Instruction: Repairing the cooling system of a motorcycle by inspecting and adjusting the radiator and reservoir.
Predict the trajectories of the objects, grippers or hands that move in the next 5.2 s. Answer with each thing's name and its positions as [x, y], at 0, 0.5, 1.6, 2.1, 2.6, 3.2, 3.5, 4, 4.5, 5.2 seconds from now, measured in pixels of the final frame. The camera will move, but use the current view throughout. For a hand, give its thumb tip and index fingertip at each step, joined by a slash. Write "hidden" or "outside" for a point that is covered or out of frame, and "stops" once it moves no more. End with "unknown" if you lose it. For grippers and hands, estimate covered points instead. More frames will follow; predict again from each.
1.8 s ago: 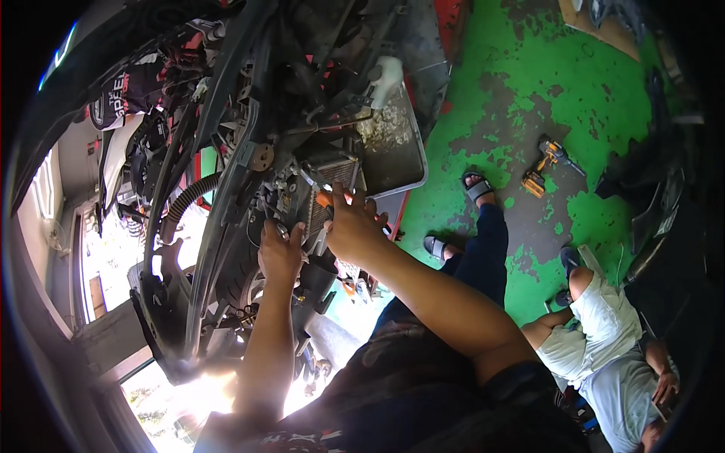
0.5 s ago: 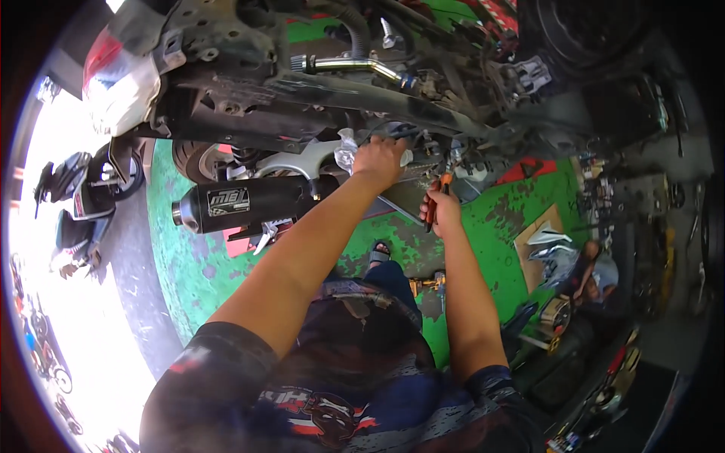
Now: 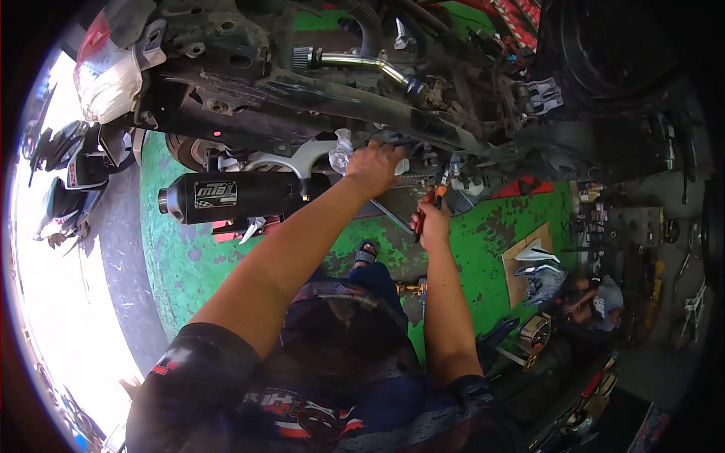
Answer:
orange-handled pliers: [436, 197] [439, 191] [443, 197] [444, 191] [445, 192] [395, 252] [344, 234] [363, 207] stops
left hand: [396, 181]/[398, 155] [398, 181]/[403, 156] [399, 180]/[403, 155] [397, 179]/[401, 154] [398, 182]/[402, 155] [394, 176]/[396, 154] [388, 178]/[388, 153] [384, 172]/[384, 151] [369, 170]/[367, 144] [364, 172]/[361, 149]
right hand: [421, 199]/[426, 196] [421, 199]/[435, 192] [432, 204]/[437, 194] [427, 199]/[433, 192] [431, 197]/[436, 189] [389, 263]/[388, 255] [341, 251]/[348, 239] [348, 210]/[353, 204] [469, 208]/[471, 207] [480, 204]/[480, 205]

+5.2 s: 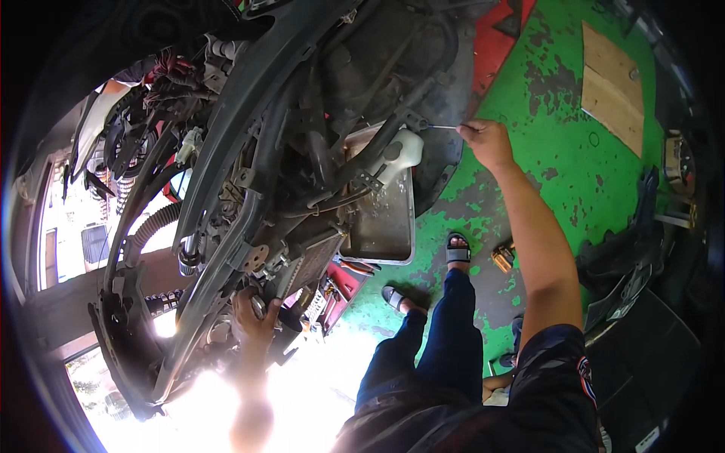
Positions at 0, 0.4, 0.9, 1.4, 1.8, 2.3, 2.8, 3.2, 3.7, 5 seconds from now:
long blue-handled screwdriver: [451, 127] [519, 194] [425, 323] [409, 305] [408, 291] [406, 285] [405, 278] [404, 284] [410, 283] [405, 272]
left hand: [275, 302]/[254, 290] [276, 297]/[255, 284] [274, 291]/[254, 282] [275, 281]/[250, 276] [279, 281]/[249, 280] [281, 286]/[249, 288] [278, 289]/[250, 286] [277, 287]/[250, 287] [278, 289]/[249, 288] [274, 292]/[249, 289]
right hand: [460, 130]/[465, 128] [585, 167]/[572, 174] [412, 313]/[420, 290] [408, 307]/[409, 287] [412, 303]/[407, 281] [409, 303]/[404, 277] [412, 297]/[413, 273] [401, 296]/[397, 285] [408, 296]/[405, 274] [407, 295]/[405, 282]

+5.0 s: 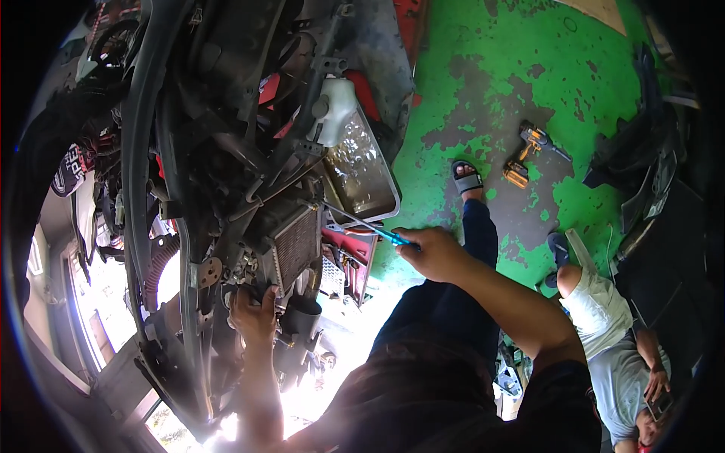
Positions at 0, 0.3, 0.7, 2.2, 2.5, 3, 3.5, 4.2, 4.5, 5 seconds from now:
long blue-handled screwdriver: [377, 230] [376, 219] [369, 237] [369, 235] [379, 237] [370, 233] [356, 242] [382, 198] [384, 182] [352, 221]
right hand: [401, 250]/[397, 236] [402, 238]/[395, 225] [391, 263]/[388, 239] [388, 250]/[379, 228] [393, 244]/[387, 245] [381, 239]/[370, 235] [373, 271]/[368, 242] [390, 198]/[378, 189] [381, 179]/[374, 182] [364, 237]/[361, 234]

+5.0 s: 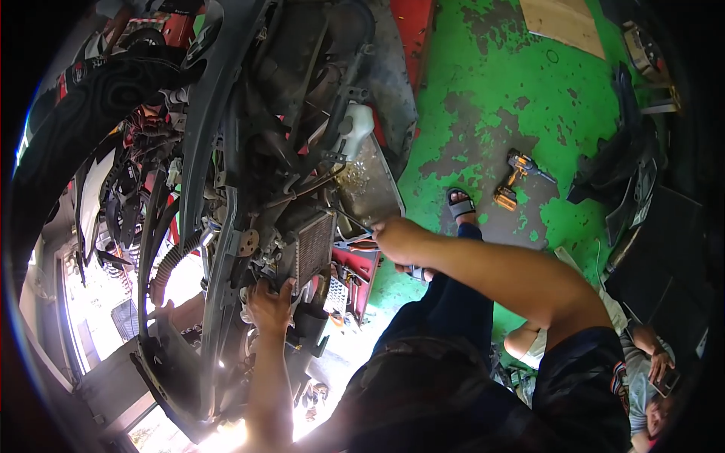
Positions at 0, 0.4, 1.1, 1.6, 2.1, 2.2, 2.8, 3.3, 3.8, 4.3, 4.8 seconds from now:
long blue-handled screwdriver: [362, 226] [357, 249] [380, 235] [357, 273] [349, 263] [354, 256] [299, 262] [341, 289] [325, 293] [321, 286] [329, 282]
left hand: [292, 281]/[269, 289] [289, 284]/[267, 293] [285, 280]/[264, 289] [288, 283]/[265, 291] [286, 281]/[264, 289] [286, 282]/[263, 287] [290, 282]/[268, 284] [291, 278]/[269, 278] [293, 274]/[273, 269] [295, 272]/[279, 267] [292, 270]/[278, 265]
right hand: [373, 239]/[370, 239] [367, 267]/[361, 248] [396, 250]/[387, 240] [387, 291]/[369, 267] [375, 274]/[354, 256] [380, 266]/[360, 252] [314, 275]/[300, 258] [376, 319]/[359, 289] [359, 323]/[344, 291] [349, 316]/[340, 284] [355, 304]/[344, 280]

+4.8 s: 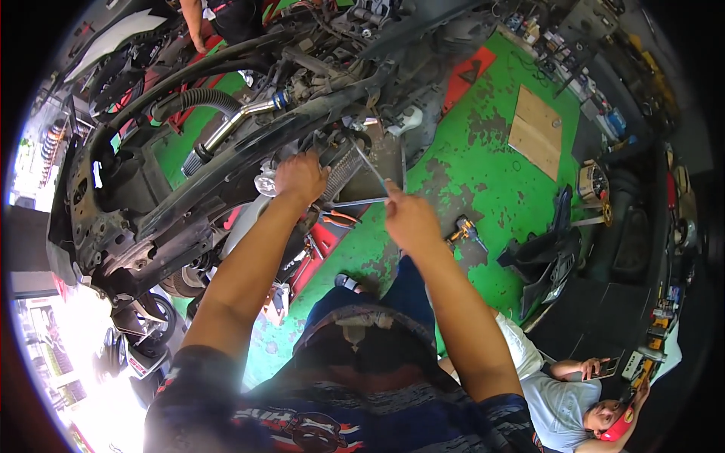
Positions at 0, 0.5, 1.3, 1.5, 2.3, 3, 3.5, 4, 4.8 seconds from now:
long blue-handled screwdriver: [378, 178] [443, 212] [417, 229] [410, 213] [486, 203] [455, 171] [420, 137] hidden hidden
crumpled white rag: [378, 155] [378, 155] [378, 155] [378, 155] [378, 155] [378, 155] [387, 177] [395, 200] [340, 175]
left hand: [327, 170]/[312, 163] [328, 168]/[307, 159] [325, 173]/[304, 159] [318, 184]/[298, 161] [338, 348]/[331, 348] [353, 362]/[349, 354] [400, 251]/[393, 256] [375, 185]/[374, 187] [315, 191]/[310, 178]
right hand: [391, 203]/[389, 183] [450, 229]/[454, 210] [421, 247]/[420, 235] [416, 231]/[414, 226] [492, 215]/[488, 218] [460, 177]/[459, 177] [423, 147]/[421, 135] [389, 163]/[388, 161] [337, 152]/[335, 159]

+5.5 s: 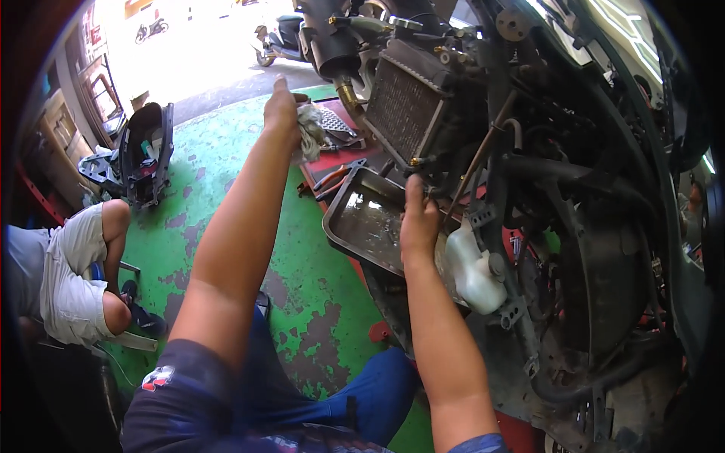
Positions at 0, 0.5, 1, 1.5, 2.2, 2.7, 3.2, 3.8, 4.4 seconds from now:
metal drain tray: [370, 222] [379, 228] [397, 235] stops
crumpled white rag: [309, 130] [334, 155] stops
black and yellow screwdriver: hidden hidden hidden hidden [468, 329] [475, 334] [476, 334] [487, 336] [513, 397]
left hand: [279, 74]/[306, 96] [363, 142]/[369, 146] [425, 180]/[438, 186] [428, 186]/[432, 190] [423, 177]/[430, 175] [415, 171]/[415, 165] [388, 152]/[407, 156] [371, 147]/[401, 157] [380, 157]/[404, 156]
right hand: [412, 180]/[407, 195] [404, 229]/[427, 206] [455, 297]/[467, 286] [404, 315]/[405, 290] [435, 345]/[455, 341] [448, 352]/[464, 343] [452, 351]/[464, 342] [470, 349]/[478, 347] [503, 428]/[513, 412]

